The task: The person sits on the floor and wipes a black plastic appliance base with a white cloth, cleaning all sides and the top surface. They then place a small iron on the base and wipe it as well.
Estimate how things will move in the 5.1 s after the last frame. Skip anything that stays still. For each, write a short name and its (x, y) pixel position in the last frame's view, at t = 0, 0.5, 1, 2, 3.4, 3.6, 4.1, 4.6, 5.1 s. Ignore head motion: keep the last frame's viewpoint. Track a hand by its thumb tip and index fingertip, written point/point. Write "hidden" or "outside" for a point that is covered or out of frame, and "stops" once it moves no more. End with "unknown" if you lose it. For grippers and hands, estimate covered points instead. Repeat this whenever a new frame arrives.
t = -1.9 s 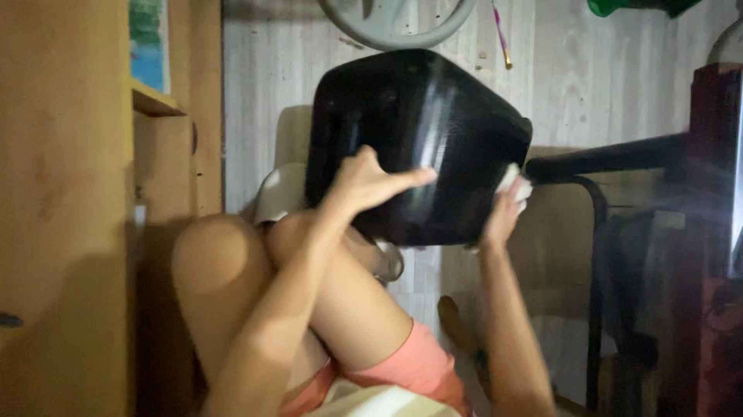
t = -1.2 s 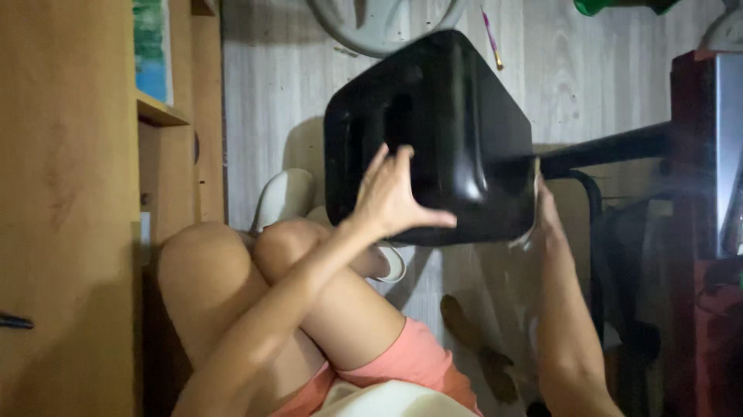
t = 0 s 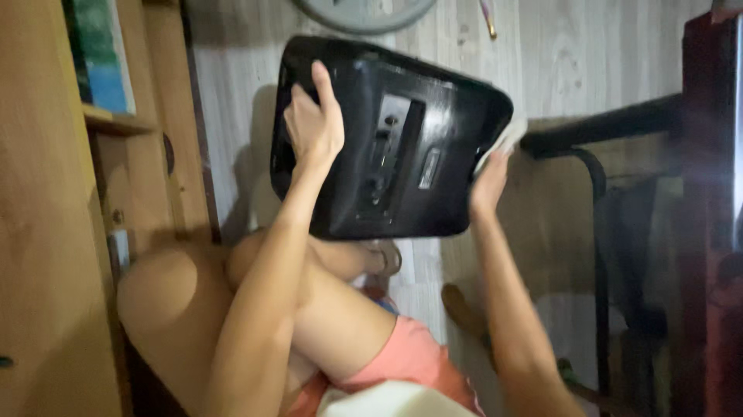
black plastic speaker box: (389, 139) (393, 143) (381, 135) (330, 125) stops
small crumpled white wipe: (504, 141) (477, 164) (460, 95) (436, 123) (446, 118) (419, 168) (395, 190) (390, 194) (378, 206)
left hand: (319, 62)/(299, 83) (320, 65)/(311, 93) (375, 46)/(337, 81) (425, 62)/(363, 62) (434, 61)/(370, 59) (430, 62)/(368, 58) (426, 65)/(375, 57) unknown
right hand: (497, 156)/(494, 150) (467, 161)/(480, 148) (451, 122)/(457, 102) (418, 152)/(418, 150) (429, 149)/(435, 133) (393, 208)/(396, 194) (396, 208)/(390, 201) (401, 219)/(400, 200) (395, 201)/(388, 195)

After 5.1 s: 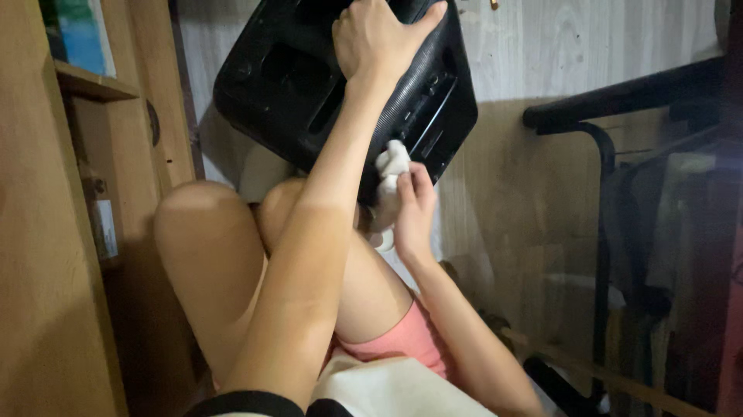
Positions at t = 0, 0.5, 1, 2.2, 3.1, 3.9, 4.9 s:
black plastic speaker box: (346, 83) (356, 77) (349, 83) (358, 72) (352, 84) (349, 76) (351, 82)
small crumpled white wipe: (391, 174) (415, 120) (450, 120) (449, 45) (457, 61) (482, 72) (451, 94)
left hand: (441, 2)/outside (446, 11)/(375, 1) (429, 5)/outside outside (440, 11)/(365, 5) (448, 13)/(373, 2) (446, 9)/outside
right hand: (410, 168)/(402, 161) (404, 131)/(404, 123) (448, 115)/(444, 103) (423, 80)/(430, 60) (451, 90)/(448, 87) (469, 107)/(470, 83) (432, 124)/(435, 108)

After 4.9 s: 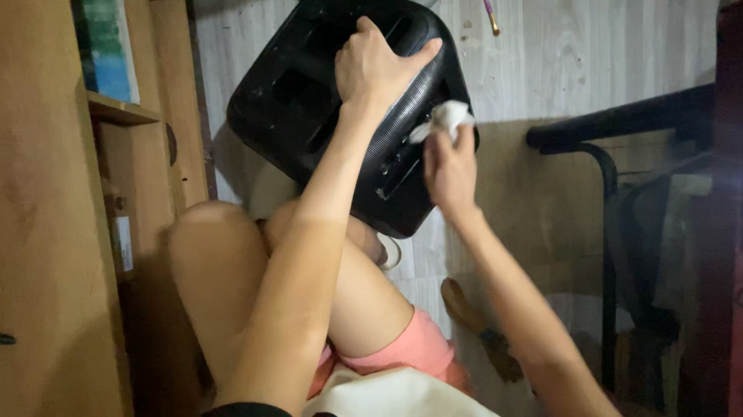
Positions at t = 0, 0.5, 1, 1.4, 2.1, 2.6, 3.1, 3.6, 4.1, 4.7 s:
black plastic speaker box: (352, 110) (355, 113) (360, 105) (361, 108) (364, 108) (357, 108) (359, 108) (357, 112) (355, 107) (366, 104)
small crumpled white wipe: (445, 119) (389, 180) (413, 157) (386, 172) (433, 123) (409, 162) (405, 160) (425, 97) (429, 135) (441, 180)
left hand: (436, 44)/(369, 36) (428, 39)/(365, 42) (433, 38)/(370, 38) (428, 36)/(367, 33) (407, 24)/(344, 24) (402, 26)/(352, 32) (390, 25)/(343, 38) (402, 25)/(350, 34) (406, 28)/(341, 36) (389, 18)/(330, 34)
right hand: (428, 146)/(430, 132) (373, 190)/(374, 182) (401, 169)/(402, 162) (369, 204)/(366, 190) (414, 152)/(415, 138) (381, 170)/(383, 158) (372, 176)/(371, 162) (411, 127)/(417, 117) (419, 149)/(427, 132) (440, 219)/(443, 199)

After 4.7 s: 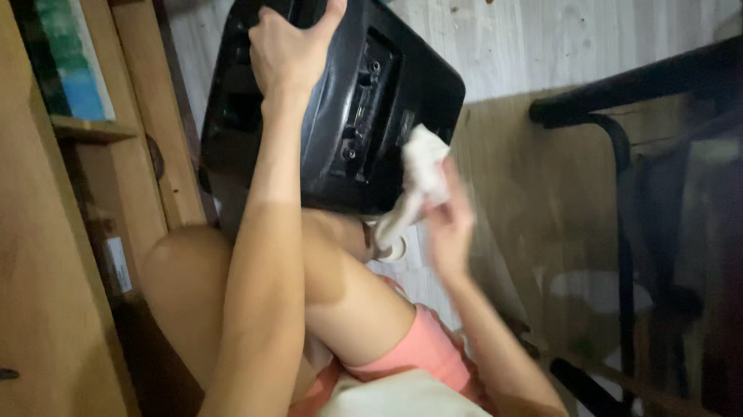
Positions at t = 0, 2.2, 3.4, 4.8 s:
black plastic speaker box: (331, 102) (316, 115) (297, 117) (327, 114)
small crumpled white wipe: (420, 174) (424, 139) (493, 162) (437, 129)
left hand: (342, 7)/(285, 29) (289, 5)/outside (218, 31)/(198, 72) (280, 16)/(232, 35)
right hand: (422, 215)/(424, 193) (413, 160)/(412, 150) (493, 169)/(498, 163) (422, 175)/(417, 153)

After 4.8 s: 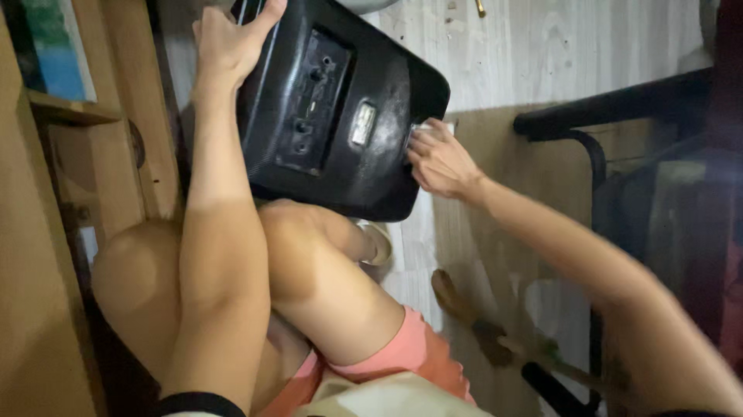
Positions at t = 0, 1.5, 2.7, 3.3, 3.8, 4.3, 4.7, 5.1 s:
black plastic speaker box: (325, 110) (286, 102) (297, 100) (291, 102) (295, 107) (306, 113) stops
small crumpled white wipe: (432, 130) (348, 27) (412, 164) (397, 105) (400, 116) (403, 134) (470, 101) (407, 135)
left hand: (284, 13)/(237, 29) (239, 9)/(201, 43) (228, 7)/(185, 31) (244, 13)/(188, 31) (252, 6)/(211, 33) (250, 6)/(206, 34) (235, 13)/(198, 44) (249, 13)/(227, 50)
right hand: (416, 174)/(412, 152) (366, 65)/(356, 46) (408, 185)/(410, 167) (388, 115)/(394, 121) (389, 111)/(393, 126) (381, 132)/(392, 156) (461, 120)/(457, 110) (402, 169)/(392, 158)

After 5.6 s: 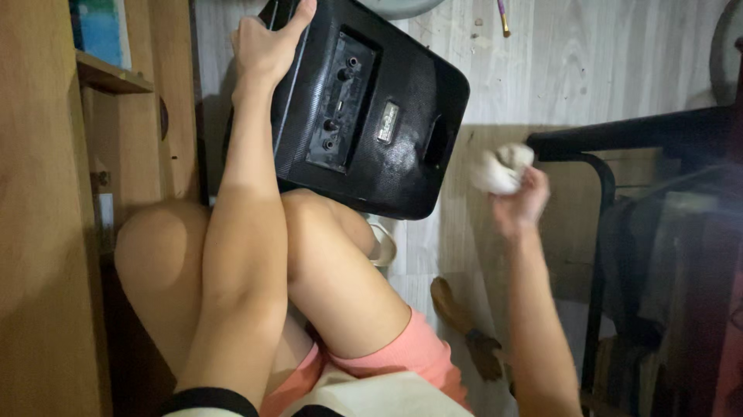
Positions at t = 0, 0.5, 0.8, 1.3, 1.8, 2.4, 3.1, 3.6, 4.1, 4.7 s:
black plastic speaker box: (354, 110) (349, 111) (350, 112) (357, 114) (362, 110) (378, 95) (475, 156) (462, 158) (456, 162) (412, 165)
small crumpled white wipe: (503, 169) (439, 193) (450, 133) (437, 177) (450, 179) (451, 176) outside outside stops
large off-white cloth sheet: hidden hidden hidden hidden hidden hidden outside outside outside (523, 169)
left hand: (312, 9)/(275, 43) (314, 11)/(276, 42) (306, 12)/(270, 48) (316, 14)/(275, 22) (316, 11)/(277, 35) (480, 83)/(422, 38) (568, 204)/(548, 159) (544, 185)/(529, 158) (368, 147)/(371, 136) (411, 146)/(394, 121)
right hand: (526, 168)/(509, 157) (444, 207)/(448, 196) (459, 154)/(460, 151) (437, 181)/(434, 177) (433, 202)/(439, 182) (473, 177)/(471, 174) outside unknown

